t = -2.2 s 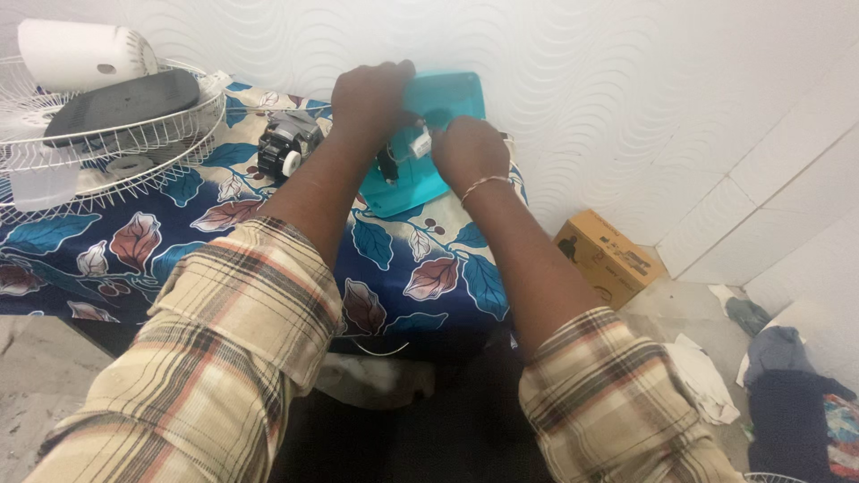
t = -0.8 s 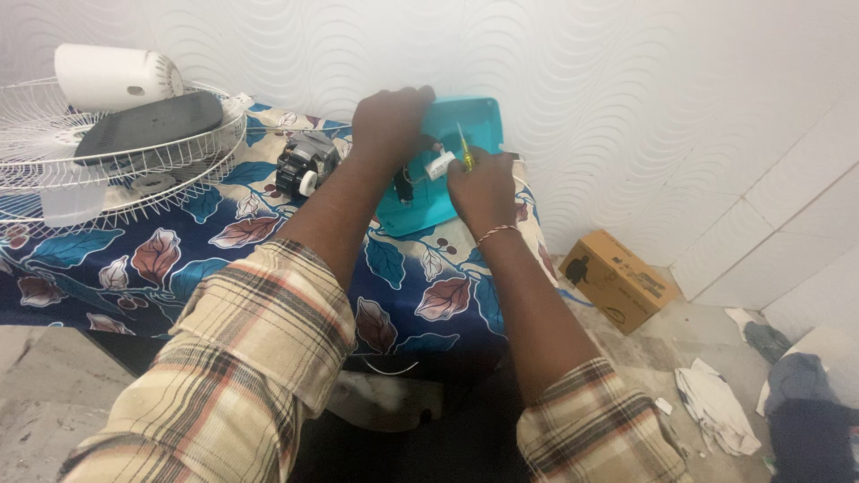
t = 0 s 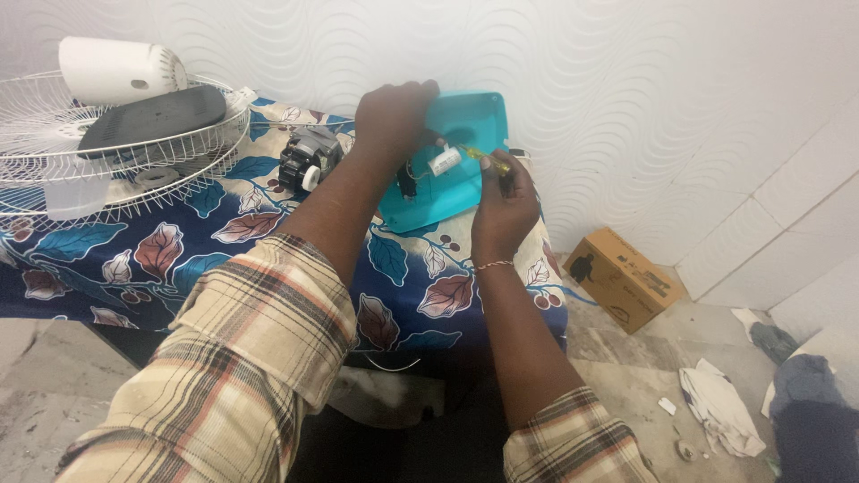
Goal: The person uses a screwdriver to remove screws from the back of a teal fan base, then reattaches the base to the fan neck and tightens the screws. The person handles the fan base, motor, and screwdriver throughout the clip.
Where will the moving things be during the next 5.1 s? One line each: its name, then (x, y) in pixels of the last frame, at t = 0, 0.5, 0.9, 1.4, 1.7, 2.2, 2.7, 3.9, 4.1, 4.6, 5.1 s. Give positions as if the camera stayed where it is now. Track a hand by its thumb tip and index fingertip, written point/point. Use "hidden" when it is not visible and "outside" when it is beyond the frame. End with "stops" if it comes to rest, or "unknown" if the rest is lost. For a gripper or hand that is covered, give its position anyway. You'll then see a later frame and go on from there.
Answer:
right hand: (485, 161)/(495, 151) (484, 160)/(493, 154) (482, 161)/(493, 153) (472, 166)/(479, 153) (473, 156)/(475, 156) (468, 167)/(474, 154) (465, 165)/(488, 142) (448, 160)/(455, 146) (471, 161)/(480, 138) (467, 154)/(478, 145) (472, 158)/(494, 141)

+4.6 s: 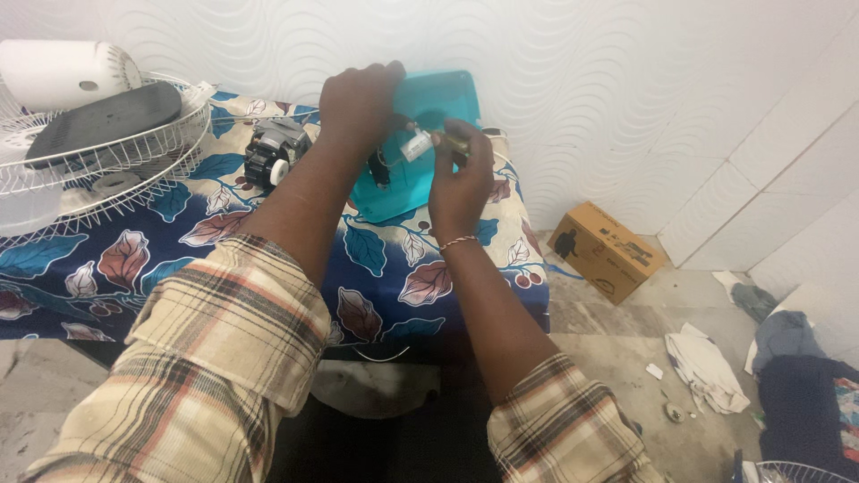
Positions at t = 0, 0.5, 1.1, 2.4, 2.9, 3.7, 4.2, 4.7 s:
yellow screwdriver: (448, 141) (454, 148) (446, 145) (460, 190) stops
left hand: (408, 124)/(392, 84) (405, 122)/(394, 85) (408, 126)/(391, 87) (438, 126)/(442, 127) (432, 122)/(429, 121) (434, 130)/(441, 126) (431, 116)/(426, 117) (362, 165)/(358, 155)
right hand: (437, 139)/(447, 128) (443, 142)/(463, 122) (442, 156)/(440, 133) (479, 187)/(482, 180) (479, 182)/(480, 179) (476, 182)/(478, 180) (475, 182)/(474, 180) (479, 181)/(482, 176)

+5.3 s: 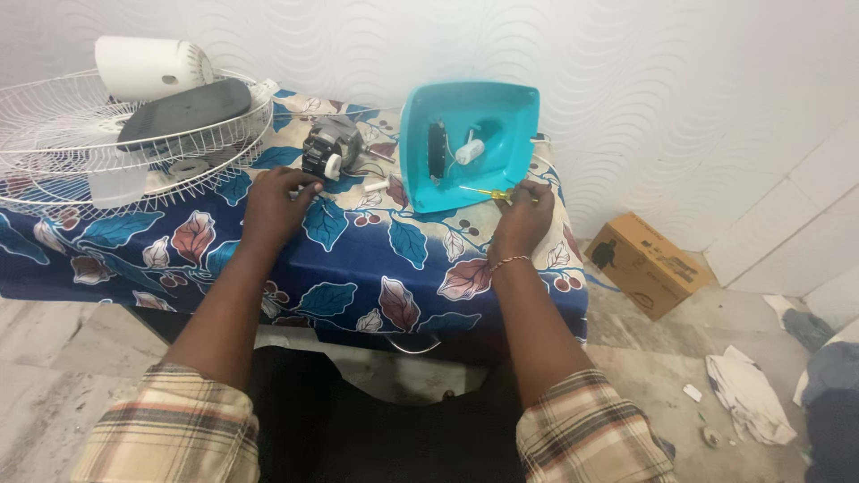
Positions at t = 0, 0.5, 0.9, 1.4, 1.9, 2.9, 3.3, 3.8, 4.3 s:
yellow screwdriver: (495, 195) (496, 198) (494, 196) (492, 196) (492, 196) (469, 183) (450, 184) (371, 203) (374, 162)
left hand: (321, 189)/(317, 182) (354, 220)/(346, 190) (351, 221)/(359, 212) (332, 204)/(330, 203) (336, 203)/(334, 201) (431, 212)/(426, 177) (422, 192)/(426, 182) (344, 174)/(332, 169) (355, 170)/(340, 159)
right hand: (520, 188)/(522, 183) (519, 191)/(521, 186) (516, 191)/(517, 185) (516, 190)/(519, 185) (513, 189)/(521, 182) (487, 175)/(489, 172) (485, 174)/(479, 174) (488, 176)/(478, 178) (475, 186)/(466, 182)

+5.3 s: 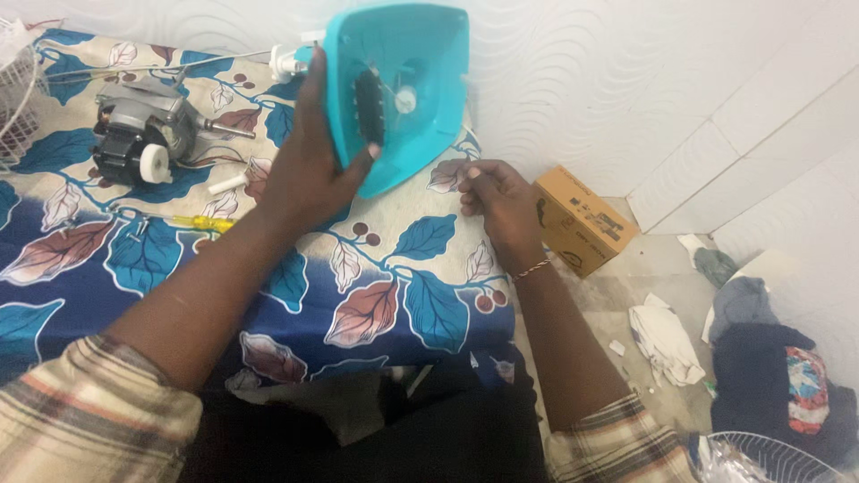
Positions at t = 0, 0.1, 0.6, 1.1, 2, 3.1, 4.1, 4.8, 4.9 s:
teal fan base: (396, 97) (410, 98) (443, 130) (443, 117) (445, 117) (450, 102) (462, 94) stops
left hand: (372, 149)/(309, 61) (385, 171)/(336, 71) (431, 211)/(386, 113) (437, 182)/(432, 118) (403, 137)/(416, 128) (337, 116)/(312, 90) (336, 123)/(329, 83) (342, 121)/(320, 85) (338, 117)/(315, 84)
right hand: (472, 171)/(465, 172) (471, 170)/(463, 172) (466, 139)/(470, 132) (437, 149)/(457, 114) (405, 164)/(446, 103) (443, 160)/(460, 124) (448, 152)/(466, 124) (466, 147)/(497, 117) (466, 148)/(492, 119)

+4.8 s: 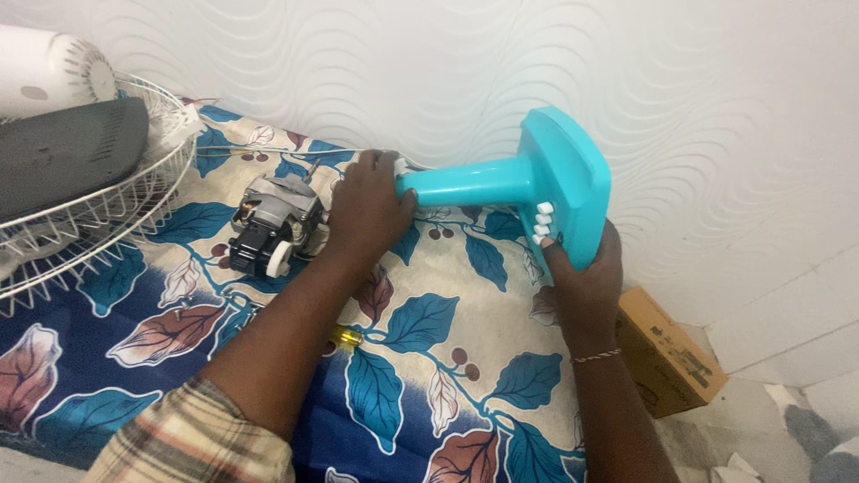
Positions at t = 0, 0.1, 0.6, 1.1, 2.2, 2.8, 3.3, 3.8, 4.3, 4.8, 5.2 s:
teal fan base: (548, 185) (547, 185) (549, 183) (555, 184) (564, 181) (571, 178) (570, 179) stops
left hand: (413, 194)/(396, 156) (410, 190)/(391, 155) (410, 191)/(391, 158) (412, 187)/(390, 155) (422, 210)/(407, 159) (416, 192)/(403, 161) (425, 199)/(401, 182) (422, 198)/(396, 168) (419, 199)/(392, 181) (421, 197)/(393, 166) (422, 190)/(394, 160)
right hand: (545, 241)/(580, 212) (546, 242)/(574, 213) (549, 240)/(574, 215) (553, 241)/(579, 219) (538, 245)/(554, 210) (402, 190)/(415, 164) (429, 190)/(429, 169) (423, 193)/(432, 158) stops

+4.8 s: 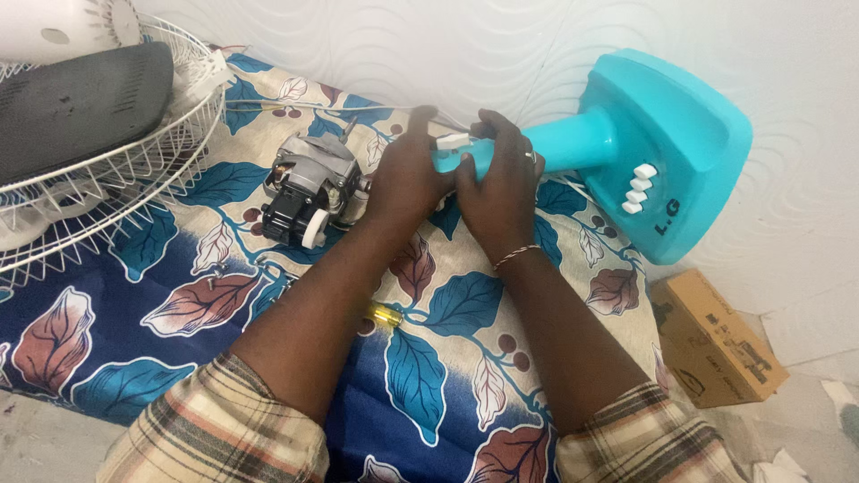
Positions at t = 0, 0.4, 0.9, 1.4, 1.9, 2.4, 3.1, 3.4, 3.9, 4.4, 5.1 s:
left hand: (463, 165)/(433, 129) (464, 157)/(436, 122) (461, 155)/(439, 98) (466, 161)/(435, 106) (467, 150)/(437, 96) (464, 167)/(440, 111) (464, 170)/(444, 120) (461, 174)/(444, 125) (463, 165)/(442, 116) (463, 173)/(440, 116) (456, 157)/(436, 121)
right hand: (466, 163)/(485, 116) (466, 161)/(483, 116) (464, 159)/(473, 122) (464, 153)/(471, 125) (465, 153)/(465, 123) (470, 146)/(467, 121) (465, 149)/(463, 122) (475, 146)/(470, 120) (468, 150)/(458, 131) (461, 173)/(447, 135) (441, 144)/(450, 127)

